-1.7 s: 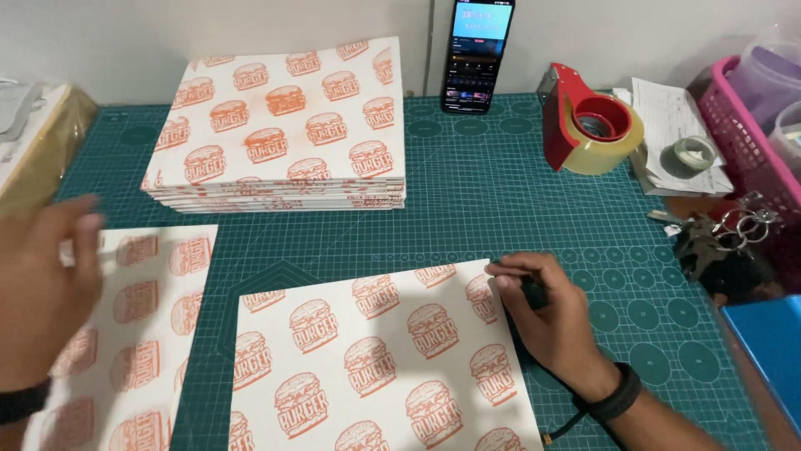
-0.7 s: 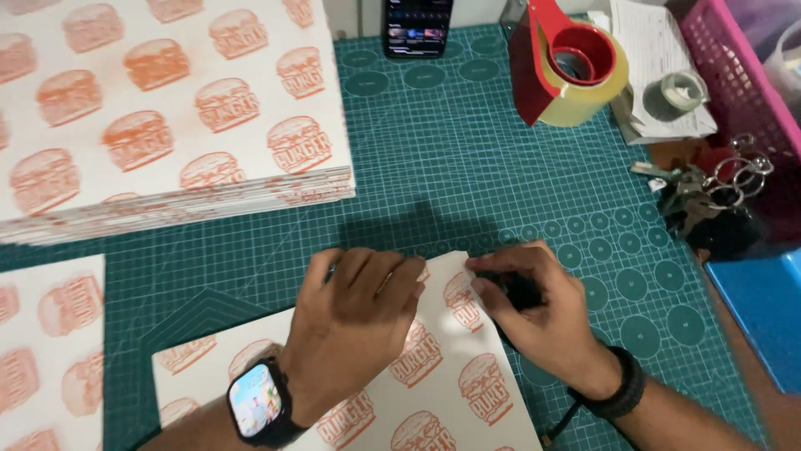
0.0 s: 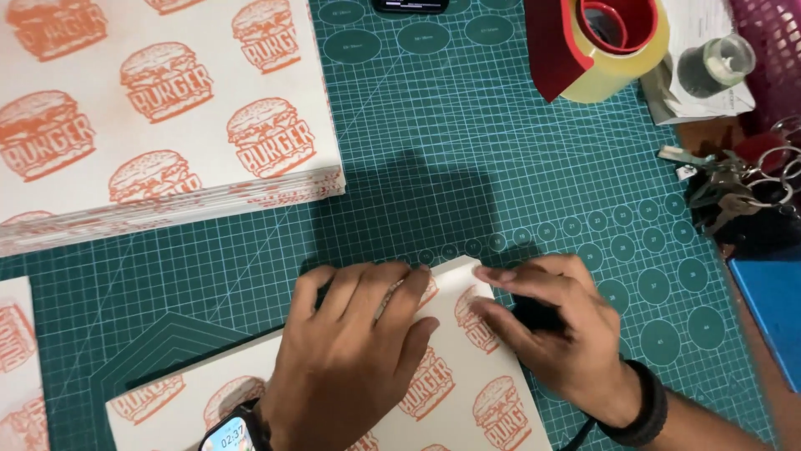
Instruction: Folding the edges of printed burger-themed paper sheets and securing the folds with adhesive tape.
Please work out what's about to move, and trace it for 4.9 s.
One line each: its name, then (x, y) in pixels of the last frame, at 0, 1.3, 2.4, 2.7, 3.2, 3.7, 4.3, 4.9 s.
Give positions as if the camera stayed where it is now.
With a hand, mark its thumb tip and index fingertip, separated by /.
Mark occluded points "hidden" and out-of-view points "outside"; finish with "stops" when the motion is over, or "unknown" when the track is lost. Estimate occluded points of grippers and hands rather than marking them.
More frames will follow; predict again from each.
stack of burger-print paper sheets: (357, 395) (360, 401) (358, 400) (365, 398) (375, 401) (380, 401) (380, 395) (356, 381)
left hand: (429, 311)/(424, 277) (413, 316)/(424, 329) (406, 319)/(420, 341) (418, 325)/(427, 331) (411, 323)/(427, 337) (425, 324)/(433, 335) (422, 331)/(429, 345) (407, 337)/(425, 333)
right hand: (478, 316)/(504, 280) (495, 304)/(518, 284) (511, 297)/(536, 264) (503, 304)/(530, 293) (510, 304)/(539, 288) (511, 302)/(528, 276) (492, 302)/(502, 273) (488, 304)/(502, 283)

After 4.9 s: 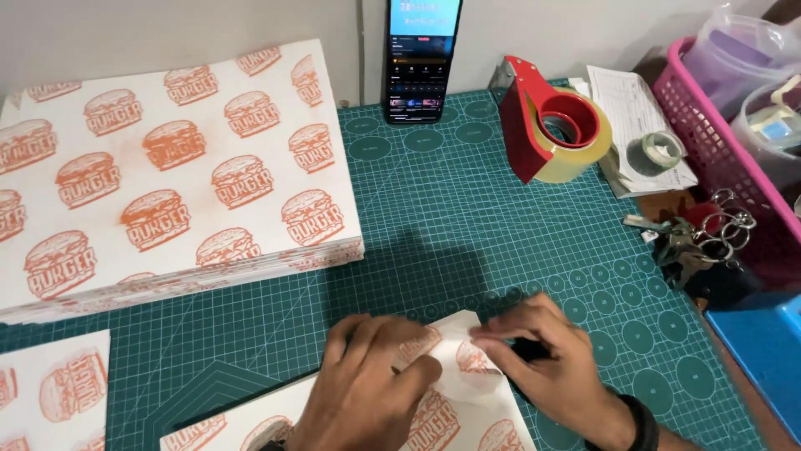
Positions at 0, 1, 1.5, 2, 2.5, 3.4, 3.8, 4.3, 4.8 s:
left hand: (413, 378)/(428, 374) (412, 373)/(422, 373) (413, 376)/(424, 368) (410, 371)/(424, 371) (421, 354)/(425, 369) (424, 365)/(429, 366) (417, 361)/(426, 369) stops
right hand: (481, 346)/(490, 327) (484, 346)/(496, 330) (486, 345)/(499, 331) (488, 348)/(501, 333) (494, 345)/(504, 339) (484, 349)/(501, 336) (481, 347)/(500, 326) (486, 351)/(501, 335) (485, 351)/(504, 341)

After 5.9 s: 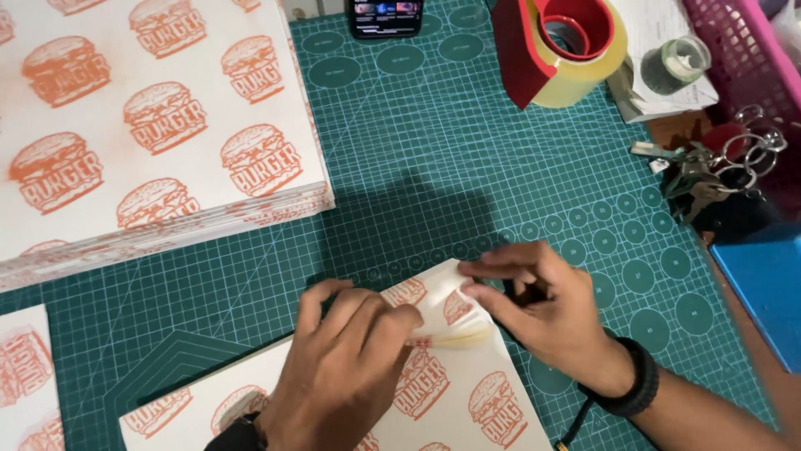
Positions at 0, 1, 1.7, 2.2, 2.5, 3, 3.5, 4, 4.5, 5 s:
left hand: (395, 321)/(408, 335) (401, 321)/(411, 338) (398, 323)/(408, 338) (397, 320)/(408, 335) (401, 322)/(408, 336) (397, 328)/(411, 340) (408, 327)/(422, 321) (394, 329)/(415, 330) (404, 335)/(417, 325) (404, 335)/(416, 329)
right hand: (472, 292)/(491, 265) (468, 301)/(488, 271) (476, 302)/(500, 272) (475, 311)/(506, 280) (479, 310)/(510, 288) (465, 302)/(486, 265) (478, 290)/(498, 261) (485, 308)/(510, 289) (478, 311)/(497, 294) (467, 303)/(484, 276)

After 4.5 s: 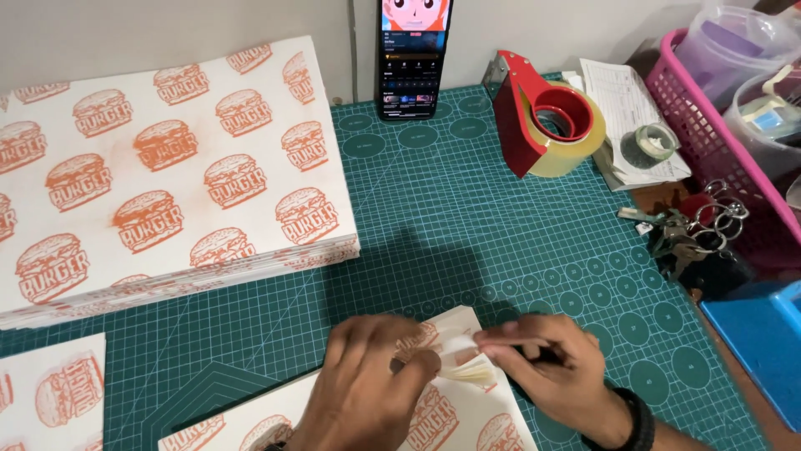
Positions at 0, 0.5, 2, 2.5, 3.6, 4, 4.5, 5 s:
right hand: (486, 351)/(501, 335) (475, 345)/(490, 321) (479, 338)/(490, 318) (494, 345)/(508, 341) (482, 350)/(497, 342) (473, 343)/(489, 322) (484, 359)/(499, 353) (474, 346)/(488, 328)

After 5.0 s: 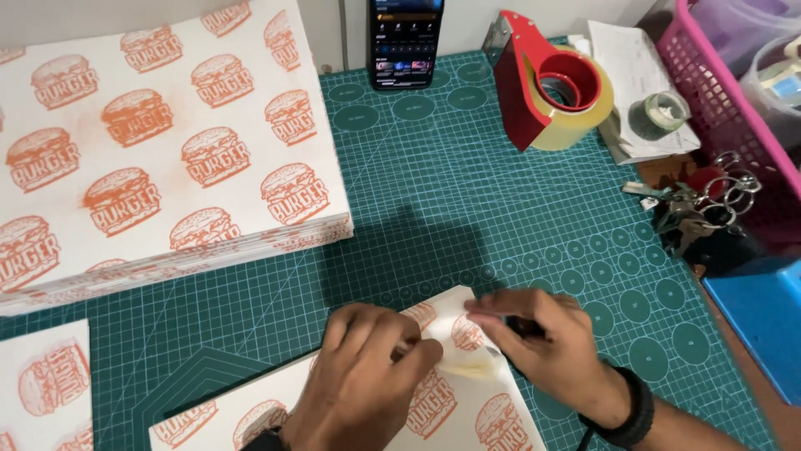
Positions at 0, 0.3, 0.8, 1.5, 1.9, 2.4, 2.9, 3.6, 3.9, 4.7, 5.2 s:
right hand: (473, 328)/(487, 310) (486, 321)/(500, 314) (485, 332)/(500, 327) (486, 319)/(501, 308) (477, 319)/(487, 298) (497, 330)/(510, 332) (487, 333)/(496, 329) (478, 328)/(493, 316) (474, 321)/(489, 299) (476, 324)/(492, 310) (474, 323)/(489, 308)

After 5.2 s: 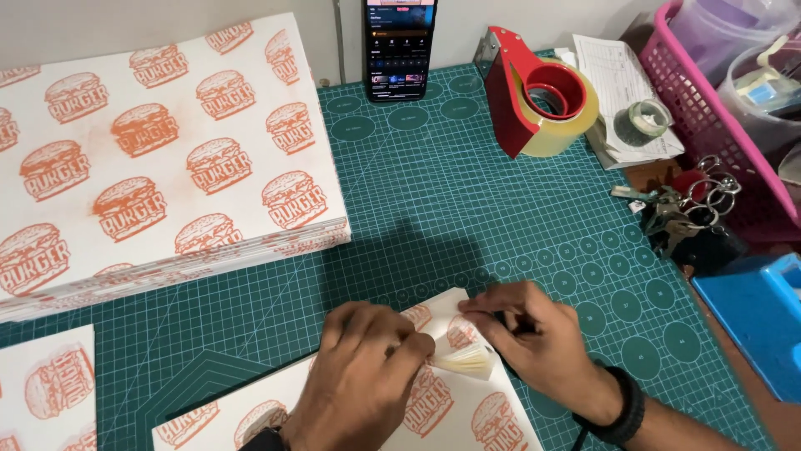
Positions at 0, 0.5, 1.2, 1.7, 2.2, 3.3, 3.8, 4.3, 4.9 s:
left hand: (409, 352)/(424, 346) (402, 354)/(428, 337) (412, 354)/(428, 342) (410, 354)/(429, 345) (406, 353)/(428, 345) (410, 355)/(428, 346) (412, 357)/(428, 348) (411, 354)/(427, 351) (427, 381)/(438, 371)
right hand: (469, 321)/(483, 306) (468, 316)/(483, 301) (473, 320)/(488, 306) (467, 319)/(481, 298) (479, 316)/(489, 308) (474, 332)/(490, 322) (493, 342)/(504, 323) (478, 378)/(497, 346) (481, 405)/(483, 346)

